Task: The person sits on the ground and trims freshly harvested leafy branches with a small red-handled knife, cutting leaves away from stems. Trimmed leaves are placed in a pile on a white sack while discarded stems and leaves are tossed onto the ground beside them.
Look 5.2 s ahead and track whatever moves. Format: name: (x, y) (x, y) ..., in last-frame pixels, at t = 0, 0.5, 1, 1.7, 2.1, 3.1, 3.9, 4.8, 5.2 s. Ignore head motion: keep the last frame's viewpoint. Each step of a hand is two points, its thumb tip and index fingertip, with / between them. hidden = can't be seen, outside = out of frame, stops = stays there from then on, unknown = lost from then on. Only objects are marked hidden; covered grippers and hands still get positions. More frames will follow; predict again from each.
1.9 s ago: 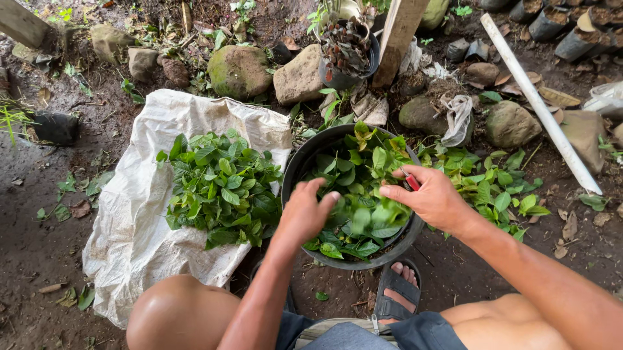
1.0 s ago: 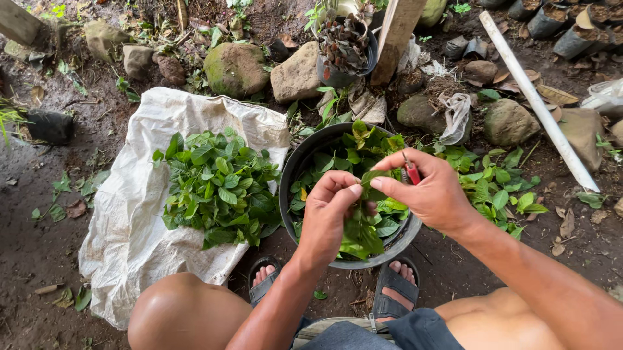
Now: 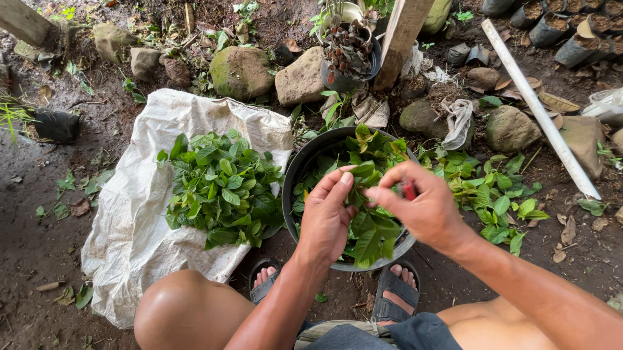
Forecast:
small red-handled knife: (409, 190) (390, 186) (385, 201) (419, 196) (411, 195) (450, 177) (384, 197) (554, 148) (468, 168)
green leafy sprig: (370, 219) (357, 233) (359, 244) (359, 249) (365, 229) (353, 233) (341, 184) (225, 194) hidden
left hand: (347, 178)/(356, 171) (367, 196)/(369, 198) (368, 203)/(373, 202) (373, 211)/(379, 214) (391, 220)/(383, 204) (328, 176)/(338, 175) (272, 158)/(278, 158) (297, 192)/(298, 191) (334, 230)/(334, 226)
right hand: (375, 197)/(384, 195) (393, 197)/(394, 193) (382, 213)/(397, 201) (397, 213)/(388, 203) (392, 208)/(396, 205) (421, 183)/(421, 176) (388, 203)/(388, 189) (525, 155)/(540, 151) (446, 186)/(457, 167)

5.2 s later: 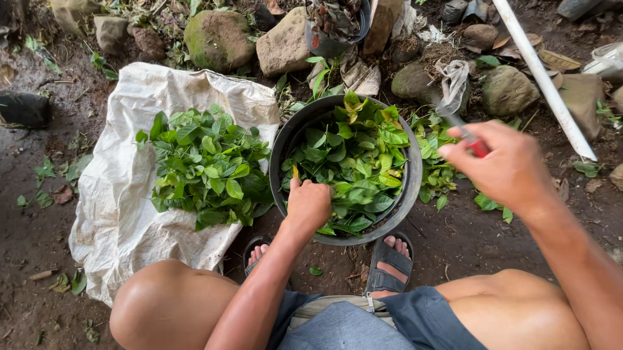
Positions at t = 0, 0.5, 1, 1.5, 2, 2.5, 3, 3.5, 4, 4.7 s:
small red-handled knife: (464, 134) (405, 156) (398, 160) (411, 159) (400, 163) (451, 117) (377, 177) (398, 153) (386, 181) (419, 123)
green leafy sprig: (336, 199) (350, 167) (367, 173) (366, 191) (363, 195) (353, 205) (348, 200) (353, 204) (368, 214) (366, 245)
left hand: (327, 204)/(327, 201) (299, 146)/(307, 137) (344, 163)/(347, 152) (364, 176)/(364, 168) (376, 193)/(352, 147) (369, 180)/(372, 170) (364, 179)/(366, 174) (367, 181)/(369, 181) (368, 185)/(371, 176) (350, 171)/(357, 174)
right hand: (441, 154)/(452, 133) (378, 177)/(380, 169) (374, 181)/(375, 175) (384, 175)/(379, 160) (389, 180)/(392, 155) (422, 131)/(430, 116) (377, 195)/(398, 181) (404, 164)/(420, 164) (384, 199)/(394, 175) (418, 143)/(417, 143)

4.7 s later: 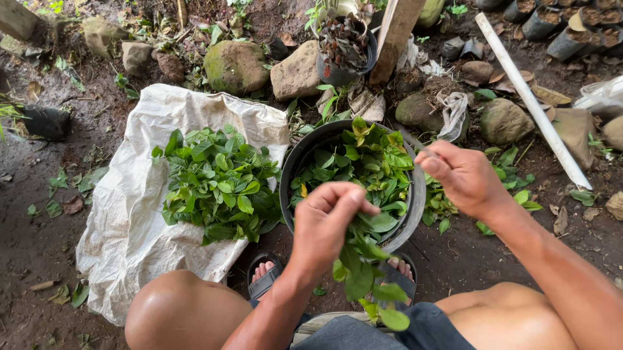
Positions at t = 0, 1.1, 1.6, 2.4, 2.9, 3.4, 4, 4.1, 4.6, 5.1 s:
small red-handled knife: (421, 150) (374, 202) (406, 172) (484, 151) (423, 176) (426, 160) (388, 189) (385, 193) (389, 192) (452, 168)
green leafy sprig: (368, 267) (326, 195) (355, 185) (224, 192) hidden hidden hidden hidden hidden hidden
long branch with broad green leaves: hidden hidden hidden (341, 218) (347, 185) (356, 179) (369, 246) (368, 252) (364, 262) (362, 255)
left hand: (356, 192)/(362, 195) (262, 161)/(269, 159) (279, 167)/(285, 165) (316, 221)/(315, 212) (329, 200)/(325, 191) (328, 178)/(319, 163) (368, 193)/(373, 181) (371, 195)/(373, 184) (375, 199)/(379, 194) (370, 195)/(376, 197)
right hand: (420, 168)/(418, 169) (369, 216)/(378, 211) (390, 180)/(392, 184) (462, 169)/(475, 159) (407, 194)/(405, 172) (399, 174)/(395, 155) (383, 206)/(395, 178) (379, 209)/(393, 178) (382, 209)/(396, 183) (420, 182)/(415, 164)

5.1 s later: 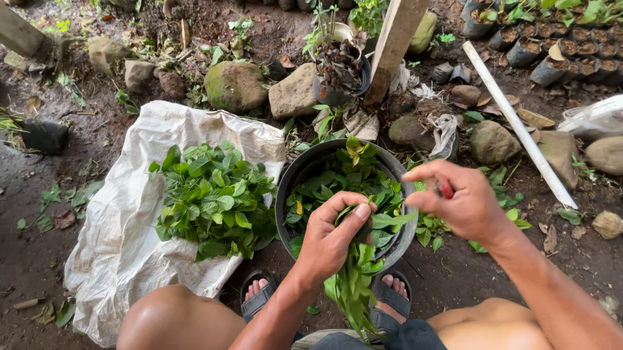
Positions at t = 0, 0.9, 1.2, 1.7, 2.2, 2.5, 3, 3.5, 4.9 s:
small red-handled knife: (443, 187) (428, 186) (406, 207) (410, 201) (426, 188) (388, 183) (396, 186) (384, 193) (384, 210)
long branch with broad green leaves: (357, 270) (370, 240) (358, 246) (360, 250) (333, 204) (348, 215) (360, 231) (367, 244) (367, 243)
left hand: (365, 212)/(371, 213) (387, 206)/(383, 194) (388, 211)/(393, 197) (393, 212)/(399, 206) (271, 146)/(278, 141) (282, 148)/(290, 148) (309, 177)/(306, 171) (363, 212)/(364, 206) (364, 223)/(363, 221)
right hand: (413, 199)/(407, 182) (403, 200)/(404, 181) (399, 226)/(407, 194) (410, 216)/(423, 191) (398, 197)/(400, 193) (372, 204)/(372, 189) (375, 198)/(376, 197) (366, 207)/(364, 208) (385, 220)/(382, 211)

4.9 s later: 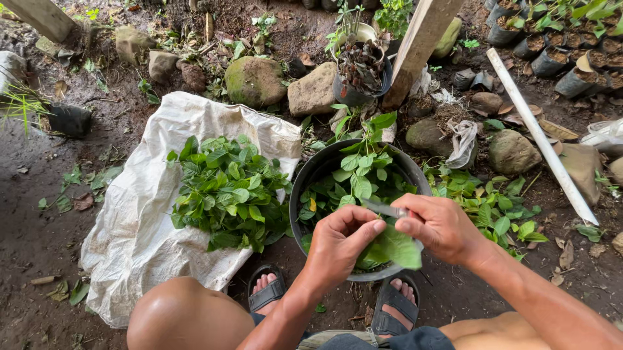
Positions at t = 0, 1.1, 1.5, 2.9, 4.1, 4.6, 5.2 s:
small red-handled knife: (399, 213) (404, 213) (370, 223) (456, 190) (399, 216) (385, 226) (404, 214)
long branch with broad green leaves: (380, 245) (337, 219) (339, 208) (233, 198) hidden hidden hidden
leafy shoot with oval green leaves: (364, 160) (364, 160) (364, 160) (359, 187) (363, 249) (365, 291) (363, 269)
left hand: (378, 225)/(377, 223) (284, 167)/(288, 164) (286, 168)/(289, 164) (362, 192)/(362, 191) (364, 228)/(367, 226) (372, 226)/(377, 227) (363, 222)/(371, 219)
right hand: (400, 224)/(396, 215) (393, 226)/(395, 220) (375, 230)/(377, 222) (437, 204)/(440, 194) (399, 224)/(403, 225) (378, 240)/(391, 221) (401, 222)/(407, 213)

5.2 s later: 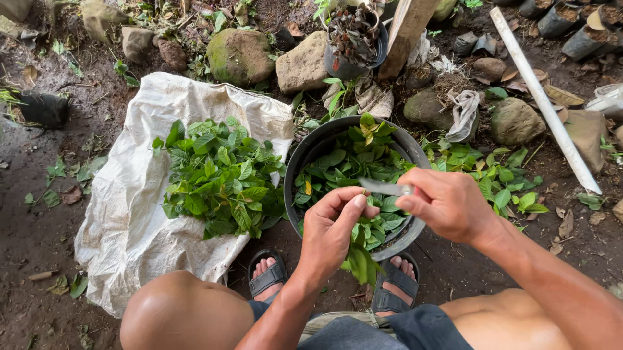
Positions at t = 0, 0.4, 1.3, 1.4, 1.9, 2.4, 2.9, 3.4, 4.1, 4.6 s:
small red-handled knife: (401, 191) (420, 181) (400, 189) (393, 183) (406, 191) (374, 192) (430, 161) (498, 148) (453, 154) (418, 170)
leafy shoot with oval green leaves: (360, 248) (341, 191) (330, 186) (328, 186) (332, 181) (354, 168) (373, 161) (299, 153) (226, 177) hidden
green leafy sprig: hidden hidden hidden hidden hidden hidden hidden hidden (349, 186) (338, 199)
left hand: (359, 201)/(367, 197) (281, 163)/(290, 157) (257, 160)/(264, 151) (257, 161)/(265, 153) (252, 157)/(259, 148) (293, 161)/(301, 153) (316, 156)/(323, 146) (217, 148)/(223, 144) (349, 192)/(341, 192) (321, 173)/(332, 183)
right hand: (398, 199)/(404, 189) (394, 188)/(402, 185) (382, 197)/(385, 188) (376, 199)/(381, 187) (380, 201)/(384, 195) (379, 200)/(378, 187) (408, 164)/(409, 168) (479, 143)/(474, 152) (436, 167)/(451, 156) (391, 182)/(391, 176)

